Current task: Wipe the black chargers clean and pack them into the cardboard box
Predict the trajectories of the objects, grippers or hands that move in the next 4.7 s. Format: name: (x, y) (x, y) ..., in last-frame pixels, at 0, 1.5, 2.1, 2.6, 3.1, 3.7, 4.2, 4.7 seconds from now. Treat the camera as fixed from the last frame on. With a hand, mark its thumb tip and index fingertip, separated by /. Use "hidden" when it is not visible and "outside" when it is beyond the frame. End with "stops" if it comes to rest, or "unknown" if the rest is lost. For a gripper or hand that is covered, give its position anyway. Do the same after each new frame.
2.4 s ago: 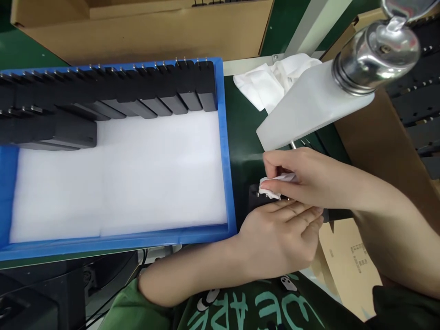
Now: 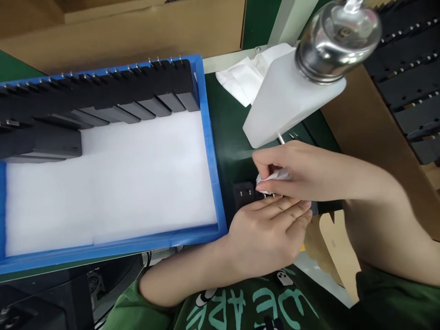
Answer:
white wiping cloth: (274, 179) (324, 165) (274, 184) hidden hidden (330, 177) stops
pair of black chargers: (250, 194) (259, 201) (255, 204) (257, 203) (255, 203) (261, 200) (219, 284) outside
pair of black chargers: hidden (293, 210) (293, 210) (293, 210) (293, 210) (292, 200) (323, 277) (345, 297)
left hand: (306, 218)/(310, 211) (269, 228)/(252, 169) (272, 215)/(262, 188) (273, 214)/(261, 188) (271, 223)/(264, 182) (268, 220)/(268, 189) outside/(214, 217) unknown
right hand: (262, 184)/(283, 180) (329, 160)/(329, 155) (269, 181)/(278, 186) unknown

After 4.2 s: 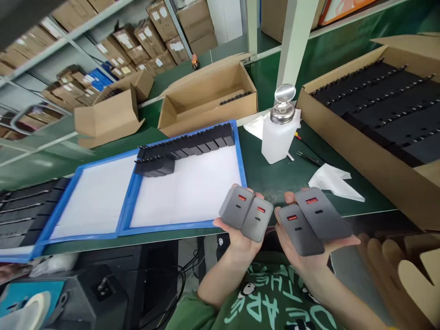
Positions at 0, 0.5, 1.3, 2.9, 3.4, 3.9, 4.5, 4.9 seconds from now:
pair of black chargers: (245, 213) (251, 231) (297, 278) outside hidden hidden hidden hidden
pair of black chargers: (311, 221) (329, 235) (357, 209) outside hidden hidden hidden hidden
row of four black chargers: (155, 166) (155, 166) (155, 166) (155, 166) (155, 166) (155, 166) (152, 168) (145, 171)
left hand: (218, 222)/(243, 187) (212, 230)/(245, 199) outside/(316, 257) outside outside (158, 181)/(148, 169) (151, 169)/(147, 160) (145, 176)/(142, 164)
right hand: (367, 237)/(300, 196) (329, 212)/(310, 200) (409, 228)/(337, 187) outside outside unknown

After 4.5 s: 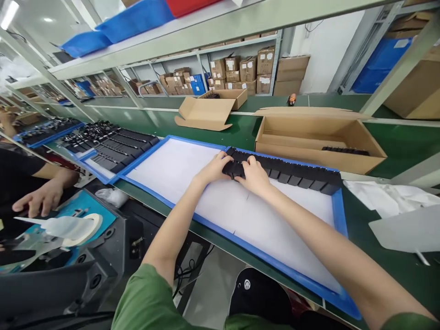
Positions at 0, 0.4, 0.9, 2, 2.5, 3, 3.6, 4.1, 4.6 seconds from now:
row of four black chargers: (235, 169) (237, 171) outside outside outside outside outside outside outside
left hand: (234, 169)/(234, 160) (237, 175)/(238, 163) (435, 323)/(433, 280) outside outside outside/(437, 285) (402, 323)/(421, 282) (411, 329)/(421, 275) (383, 304)/(407, 268)
right hand: (238, 175)/(242, 166) (241, 176)/(245, 165) outside outside unknown

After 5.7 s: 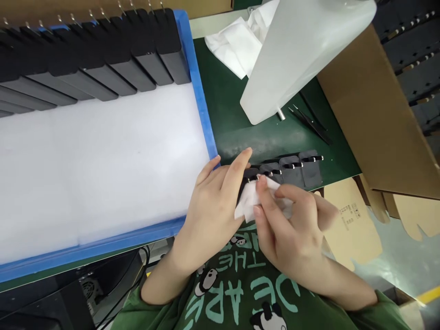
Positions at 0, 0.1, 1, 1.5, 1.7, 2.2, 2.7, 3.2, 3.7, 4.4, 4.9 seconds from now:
white wiping cloth: (253, 197) (254, 202) (244, 203) (256, 214) (350, 201) (299, 192) (341, 183) (319, 185) (319, 192) (322, 182) (308, 185)
row of four black chargers: (282, 175) (282, 176) (281, 176) (278, 180) (282, 178) (285, 173) (282, 176) (287, 172) (289, 169) (291, 174) (292, 173)
left hand: (246, 189)/(252, 153) (246, 190)/(253, 153) (234, 185)/(252, 153) (241, 193)/(252, 153) (268, 206)/(277, 153) (276, 185)/(287, 158) (281, 187)/(285, 158) (288, 184)/(296, 150) (284, 173)/(300, 157) (297, 178)/(299, 156) (291, 175)/(300, 156)
right hand: (260, 208)/(262, 183) (261, 206)/(261, 183) (248, 206)/(243, 186) (267, 224)/(247, 218) (354, 199)/(380, 191) (308, 192)/(298, 180) (339, 192)/(340, 179) (324, 189)/(317, 177) (304, 179)/(307, 187) (316, 180)/(324, 181) (305, 182)/(304, 189)

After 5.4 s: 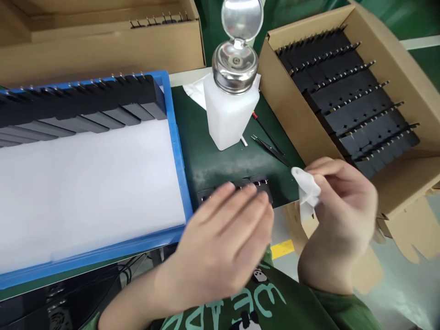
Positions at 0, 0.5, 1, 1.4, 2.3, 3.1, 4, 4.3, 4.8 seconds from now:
white wiping cloth: (307, 191) (263, 178) (233, 179) (233, 186) (222, 185) (291, 106) (211, 185) stops
left hand: (264, 226)/(273, 206) (264, 213)/(274, 203) (264, 212)/(273, 203) (264, 206)/(272, 200) (265, 213)/(272, 203) (262, 223)/(274, 209) (242, 220)/(257, 210) (241, 217)/(255, 210) (244, 214)/(254, 210)
right hand: (304, 176)/(302, 179) (252, 174)/(262, 173) (221, 179)/(238, 177) (221, 184)/(240, 177) (214, 186)/(232, 181) (237, 163)/(261, 146) (207, 188)/(222, 183) stops

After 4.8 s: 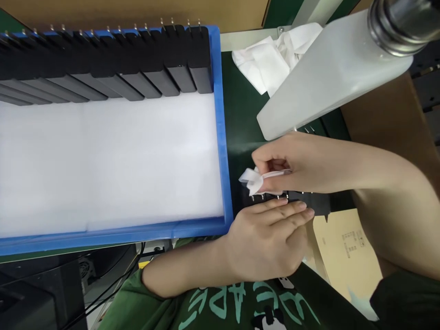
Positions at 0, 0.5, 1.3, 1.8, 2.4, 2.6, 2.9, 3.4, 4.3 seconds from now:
white wiping cloth: (260, 181) (273, 177) (257, 179) (262, 182) (279, 174) (374, 168) (327, 177) (311, 171) (332, 174)
left hand: (301, 221)/(311, 218) (302, 222)/(311, 220) (301, 223)/(308, 224) (301, 221)/(307, 224) (301, 225)/(307, 221) (323, 246)/(330, 230) (330, 230)/(341, 218) (330, 228)/(338, 218) (325, 227)/(331, 223)
right hand: (255, 185)/(280, 180) (271, 181)/(302, 175) (253, 183)/(286, 175) (255, 185)/(262, 194) (290, 179)/(295, 189) (370, 166)/(364, 161) (327, 183)/(323, 176) (291, 181)/(312, 178) (324, 174)/(333, 181)

